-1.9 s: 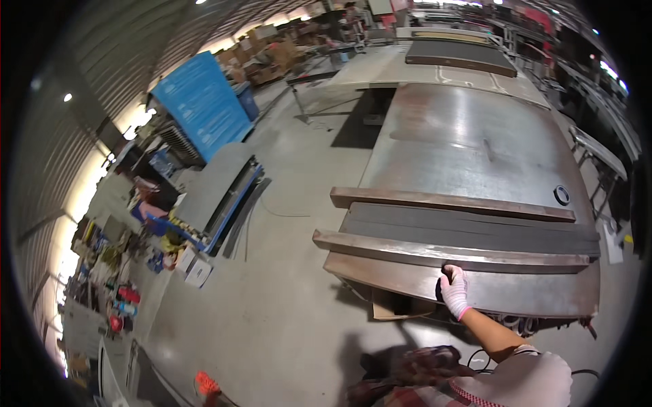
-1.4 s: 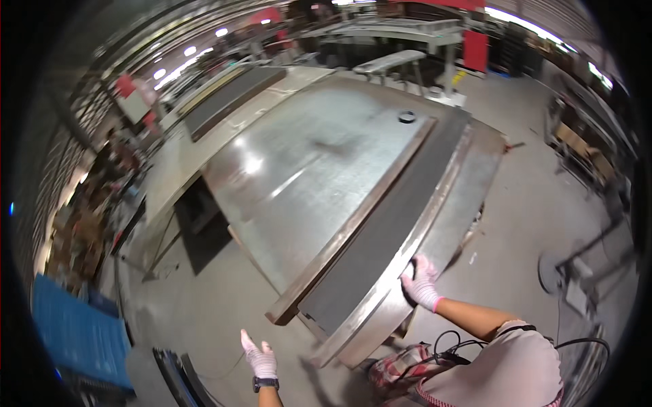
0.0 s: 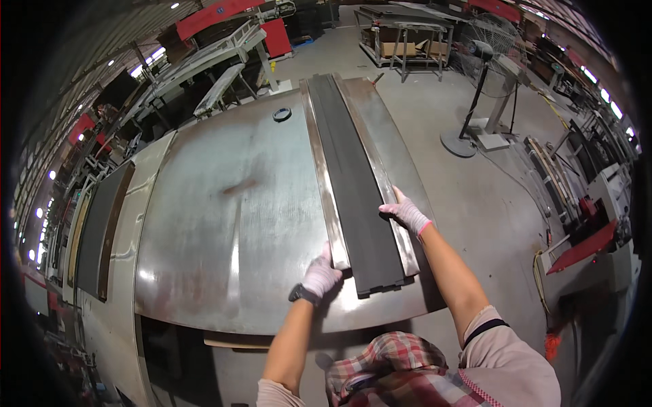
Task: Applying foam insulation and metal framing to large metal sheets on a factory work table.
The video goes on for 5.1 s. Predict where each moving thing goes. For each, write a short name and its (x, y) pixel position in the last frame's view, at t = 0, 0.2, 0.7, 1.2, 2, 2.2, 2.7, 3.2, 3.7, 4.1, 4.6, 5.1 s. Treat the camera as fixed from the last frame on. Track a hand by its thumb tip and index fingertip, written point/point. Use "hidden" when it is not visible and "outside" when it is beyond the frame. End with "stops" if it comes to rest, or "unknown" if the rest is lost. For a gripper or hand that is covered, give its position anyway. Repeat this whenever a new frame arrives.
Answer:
stack of dark gray foam strips: (351, 178) (339, 187) (332, 178) (332, 178) (332, 178) (332, 178) (332, 178) (332, 178) (332, 178) (329, 169) (328, 167) (327, 160)
square metal side bar: (322, 175) (306, 183) (305, 174) stops
square metal side bar: (375, 165) (359, 180) (357, 167) stops
long rusty metal bar: hidden hidden hidden hidden (369, 357) (335, 374) (349, 330) (379, 300) (342, 289) (329, 272) (330, 261) (328, 263)
left hand: (336, 273)/(324, 242) (314, 278)/(305, 246) (308, 384)/(311, 376) (320, 371)/(318, 368) (331, 336)/(331, 336) (320, 373)/(327, 372) (222, 305)/(222, 298) (227, 307)/(212, 287) (230, 298)/(215, 276) (231, 287)/(217, 265) (230, 277)/(217, 254) (230, 279)/(215, 255)
right hand: (379, 208)/(393, 184) (370, 220)/(383, 191) (351, 332)/(353, 321) (304, 324)/(308, 311) (400, 389)/(400, 371) (422, 394)/(423, 379) (456, 321)/(443, 304) (435, 296)/(440, 277) (440, 285)/(445, 263) (434, 271)/(442, 248) (433, 264)/(439, 242) (432, 265)/(440, 243)

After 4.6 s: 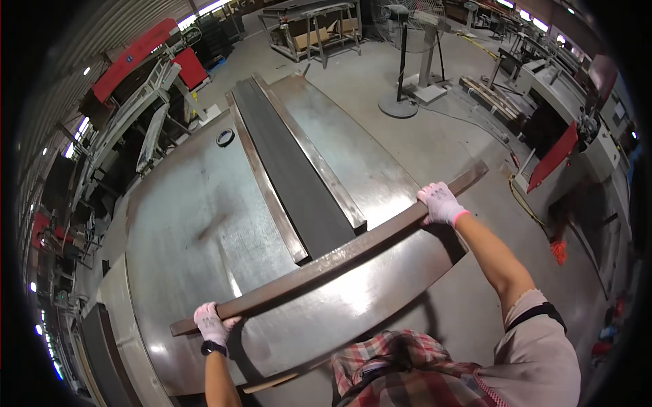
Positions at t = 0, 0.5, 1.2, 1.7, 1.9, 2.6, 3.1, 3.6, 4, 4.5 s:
stack of dark gray foam strips: (287, 171) (283, 164) (280, 150) (280, 146) (280, 146) (284, 172) (299, 198) (299, 198) (297, 185) (289, 179)
square metal side bar: (262, 180) (262, 180) (262, 180) (262, 180) (262, 180) (256, 175) (270, 196) stops
square metal side bar: (311, 153) (311, 153) (311, 153) (311, 153) (311, 153) (311, 157) (324, 170) stops
long rusty metal bar: (331, 263) (330, 265) (322, 235) (327, 251) (352, 302) (352, 302) (352, 302) (354, 290) (345, 275) (337, 265)
left hand: (238, 321)/(215, 304) (239, 322)/(214, 305) (228, 298)/(205, 283) (230, 316)/(209, 296) (246, 238)/(235, 226) (319, 266)/(286, 263) (309, 338)/(270, 305) (291, 336)/(262, 326) (282, 324)/(255, 313) (273, 310)/(249, 299)
right hand: (426, 222)/(422, 200) (426, 224)/(425, 200) (413, 202)/(409, 180) (414, 219)/(415, 194) (344, 177)/(356, 165) (355, 250)/(370, 233) (420, 289)/(421, 247) (429, 258)/(430, 235) (424, 247)/(423, 221) (412, 236)/(412, 213)

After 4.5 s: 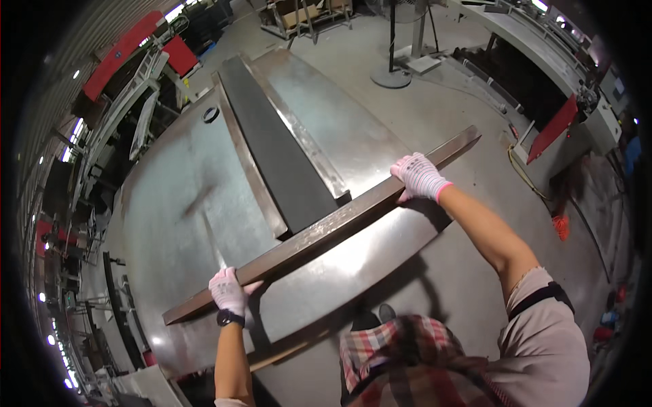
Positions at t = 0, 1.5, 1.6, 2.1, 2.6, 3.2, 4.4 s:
stack of dark gray foam strips: (269, 146) (229, 73) stops
long rusty metal bar: (321, 232) (397, 327) (378, 327) hidden hidden hidden hidden
left hand: (259, 283)/(234, 273) (341, 351)/(325, 333) (308, 347)/(290, 339) (401, 348)/(399, 338) (493, 246)/(490, 246) (465, 125)/(466, 126) (315, 15)/(302, 14)
right hand: (401, 200)/(401, 175) (476, 310)/(481, 292) (433, 323)/(441, 307) (356, 305)/(360, 306) (500, 241)/(493, 235) (486, 126)/(482, 127) (324, 26)/(324, 31)

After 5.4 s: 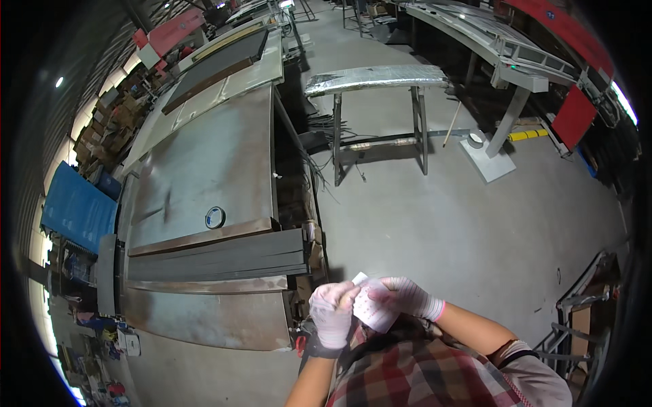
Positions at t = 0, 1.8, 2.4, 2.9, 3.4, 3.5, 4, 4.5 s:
white paper label: (359, 282) (293, 267) (272, 255) stops
bundle of white paper slips: (377, 308) (371, 241) (374, 192) (401, 196) hidden hidden hidden hidden
foil-covered bench: (377, 78) (377, 78) (377, 78) (377, 78) (377, 78) (368, 82) (389, 112) (416, 202)
left hand: (358, 291)/(347, 280) (273, 259)/(262, 254) (399, 251)/(375, 235) (403, 190)/(402, 188) (365, 101)/(366, 113) (333, 97)/(341, 104) (358, 129)/(366, 129) (390, 233)/(401, 223)
right hand: (372, 297)/(364, 293) (366, 231)/(359, 239) (379, 184)/(369, 194) (414, 207)/(405, 199) (429, 149)/(422, 147) (421, 147)/(415, 146) (454, 100)/(446, 111) (494, 170)/(481, 181)

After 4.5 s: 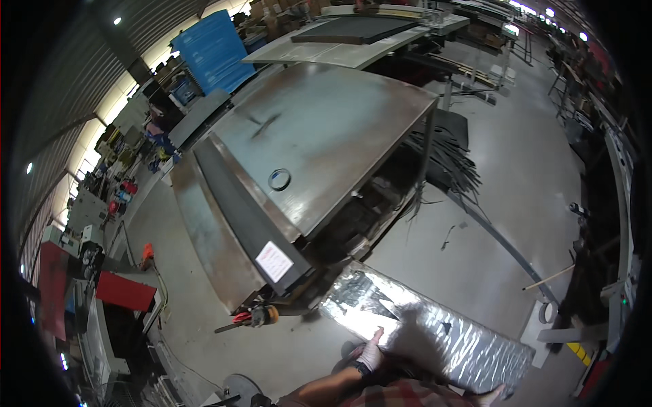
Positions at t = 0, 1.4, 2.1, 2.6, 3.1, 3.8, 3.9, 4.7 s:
stack of dark gray foam strips: (240, 212) (240, 212) (240, 212) (240, 212) (241, 204) (258, 230) (260, 231) (261, 220)
square metal side bar: (221, 219) (217, 223) (209, 214) (207, 198) stops
white paper label: (273, 261) (268, 257) (267, 257) (263, 252) (285, 266) (319, 310) (319, 309) (314, 293)
foil-covered bench: (428, 331) (345, 336) stops
left hand: (381, 329)/(399, 331) (291, 293)/(297, 288) (268, 274)/(270, 277) (253, 243)/(257, 248) (284, 273)/(279, 271) (321, 316)/(308, 311) (322, 316)/(308, 311) (317, 309)/(308, 299)
right hand: (504, 377)/(490, 369) (279, 276)/(274, 264) (278, 278)/(274, 265) (274, 275)/(270, 262) (305, 261)/(312, 262) (333, 315)/(331, 289) (329, 311)/(328, 286) (291, 194)/(292, 182)

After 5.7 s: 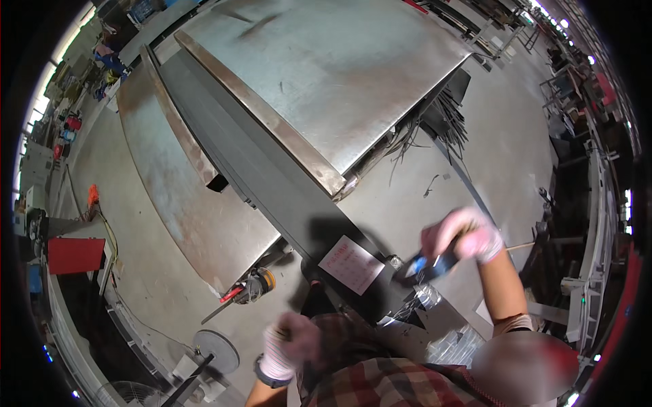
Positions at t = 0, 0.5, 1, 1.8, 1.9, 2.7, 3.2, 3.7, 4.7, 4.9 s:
stack of dark gray foam strips: (265, 178) (265, 178) (265, 178) (265, 178) (265, 178) (260, 185) (292, 210) (307, 219) (283, 207) (283, 204)
roll of black tape: (426, 267) (395, 295) (382, 244) (345, 301) (345, 294) (389, 256) (384, 248) (362, 114) (352, 120) (352, 120)
white paper label: (351, 265) (351, 265) (351, 265) (346, 262) (425, 331) stops
left hand: (313, 338)/(309, 338) (362, 312)/(356, 296) (328, 295)/(327, 287) (337, 308)/(338, 304) (339, 298)/(336, 296) (364, 294)/(340, 269) (348, 275)/(335, 264) (359, 301)/(343, 289) (336, 279)/(315, 262) (329, 269)/(311, 252)
right hand: (456, 256)/(434, 259) (445, 306)/(420, 303) (378, 269)/(383, 249) (345, 307)/(352, 272) (347, 315)/(345, 284) (367, 273)/(383, 255) (364, 277)/(377, 249) (343, 139)/(344, 110) (354, 260)/(348, 246) (352, 257)/(347, 233)

